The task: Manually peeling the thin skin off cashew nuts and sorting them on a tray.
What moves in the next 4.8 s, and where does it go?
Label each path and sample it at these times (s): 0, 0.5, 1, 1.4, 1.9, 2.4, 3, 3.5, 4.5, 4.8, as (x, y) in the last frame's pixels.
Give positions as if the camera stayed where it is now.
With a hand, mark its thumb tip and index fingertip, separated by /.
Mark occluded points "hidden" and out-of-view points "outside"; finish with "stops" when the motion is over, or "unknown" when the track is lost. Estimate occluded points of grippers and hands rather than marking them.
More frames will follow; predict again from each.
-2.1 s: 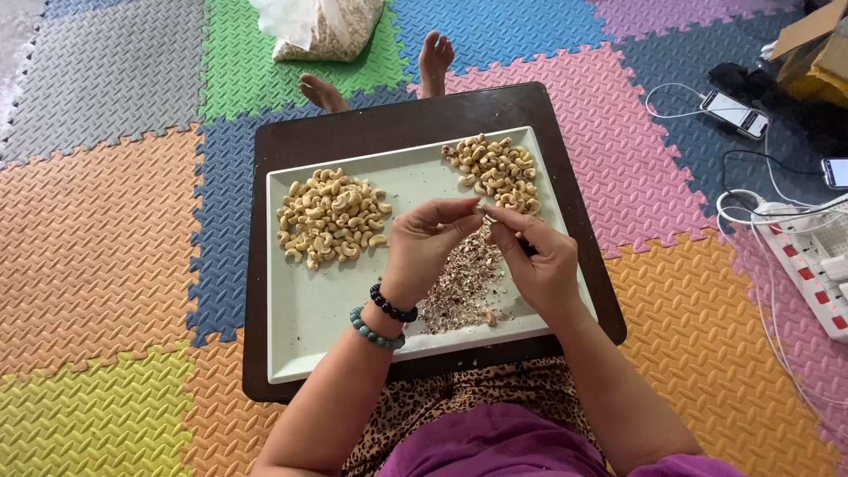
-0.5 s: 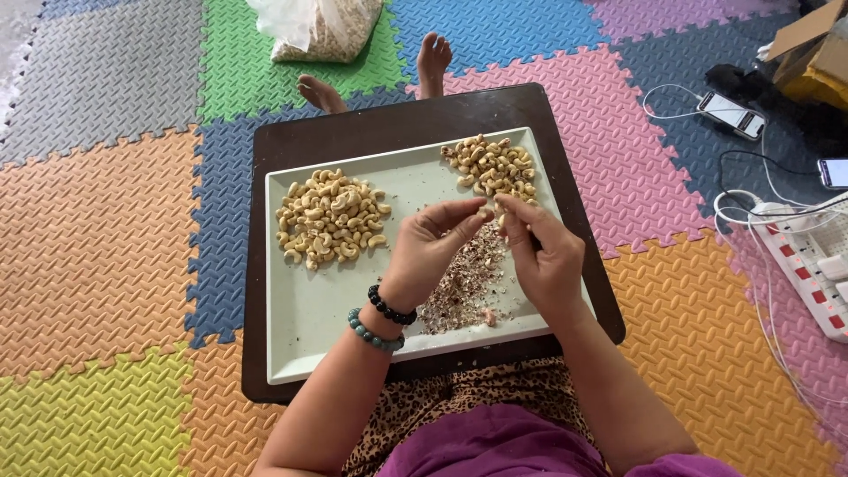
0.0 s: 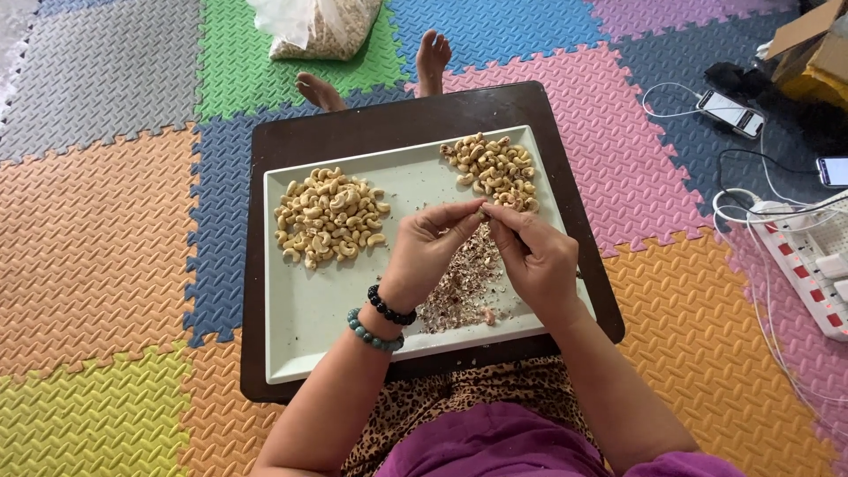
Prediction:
small dark-handled peeling knife: (519, 240) (519, 238) (522, 235) (517, 238) (519, 238) (561, 232) (548, 240) (524, 237) stops
left hand: (477, 220)/(483, 204) (475, 217)/(482, 201) (478, 221)/(484, 205) (472, 221)/(480, 204) (482, 223)/(483, 204) (347, 182)/(343, 152) (451, 187)/(461, 183) (475, 215)/(483, 198) (486, 224)/(482, 207) (482, 221)/(479, 209)
right hand: (493, 220)/(488, 208) (495, 218)/(491, 204) (496, 212)/(491, 204) (493, 217)/(488, 206) (495, 216)/(490, 205) (542, 207)/(536, 194) (523, 212)/(518, 202) (495, 219)/(495, 199) (489, 219)/(490, 201) (494, 221)/(492, 207)

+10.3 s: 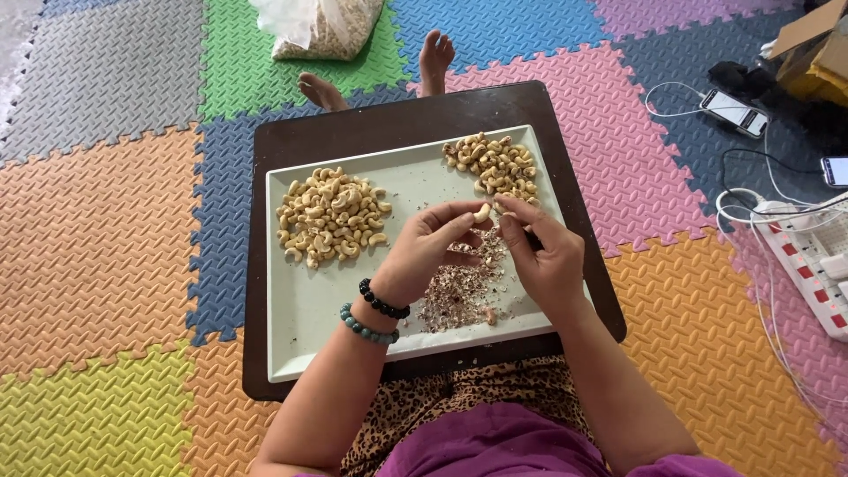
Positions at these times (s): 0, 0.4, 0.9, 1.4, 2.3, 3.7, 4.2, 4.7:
right hand: (505, 216)/(500, 197) (488, 224)/(482, 210) (488, 228)/(485, 206) (483, 232)/(482, 211) (488, 225)/(490, 206) (491, 221)/(482, 210) (496, 217)/(490, 203) (486, 225)/(486, 202)

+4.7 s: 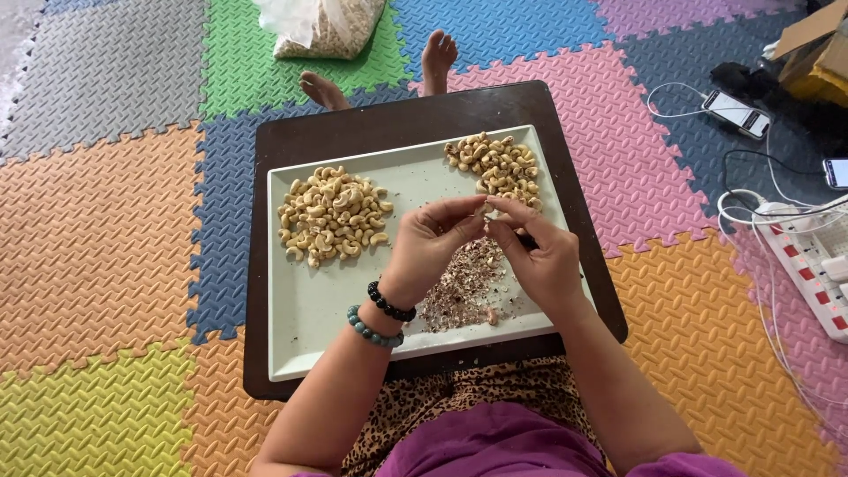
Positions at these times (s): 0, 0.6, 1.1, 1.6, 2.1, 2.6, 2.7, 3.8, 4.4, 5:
small dark-handled peeling knife: (523, 237) (517, 237) (522, 239) (523, 239) (523, 238) hidden hidden (548, 215) (526, 223) (524, 239)
cashew nut: (485, 211) (487, 211) (487, 212) (484, 211) (484, 208) (481, 209) (482, 210) hidden (376, 174) (376, 174)
left hand: (479, 219)/(482, 202) (481, 223)/(481, 207) (481, 223)/(480, 205) (485, 221)/(479, 207) (481, 216)/(481, 202) (482, 221)/(474, 208) (484, 222)/(474, 209) (439, 195)/(432, 178) (477, 224)/(480, 203) (474, 219)/(482, 196)
right hand: (488, 224)/(489, 202) (494, 222)/(493, 203) (490, 226)/(495, 202) (494, 218)/(486, 208) (491, 222)/(493, 200) (493, 218)/(485, 209) (498, 216)/(488, 208) (532, 202)/(538, 174) (494, 221)/(509, 181) (495, 224)/(494, 202)

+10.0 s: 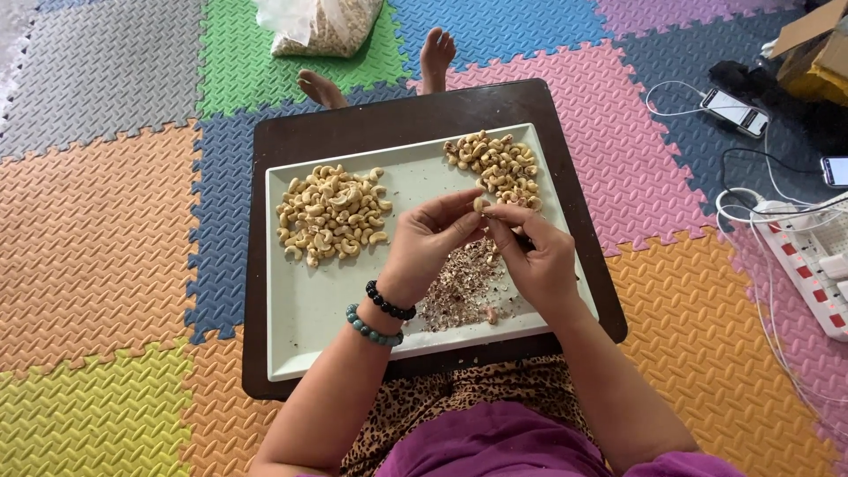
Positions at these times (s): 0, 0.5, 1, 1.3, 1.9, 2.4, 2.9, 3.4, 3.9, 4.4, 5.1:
cashew nut: hidden hidden hidden hidden hidden hidden (501, 216) (477, 210) (474, 208) (472, 205) (479, 212)
left hand: (477, 214)/(479, 192) (474, 214)/(477, 192) (472, 215)/(479, 200) (478, 216)/(482, 200) (476, 217)/(482, 198) (370, 177)/(372, 169) (487, 244)/(497, 216) (473, 220)/(476, 195) (469, 213)/(468, 193) (470, 213)/(471, 196) (482, 223)/(480, 200)
right hand: (491, 219)/(488, 211) (494, 221)/(490, 205) (490, 220)/(485, 206) (493, 217)/(487, 208) (493, 220)/(491, 201) (497, 224)/(506, 190) (495, 227)/(521, 172) (491, 225)/(489, 206) (486, 225)/(485, 208) (485, 223)/(481, 214) (491, 219)/(489, 215)

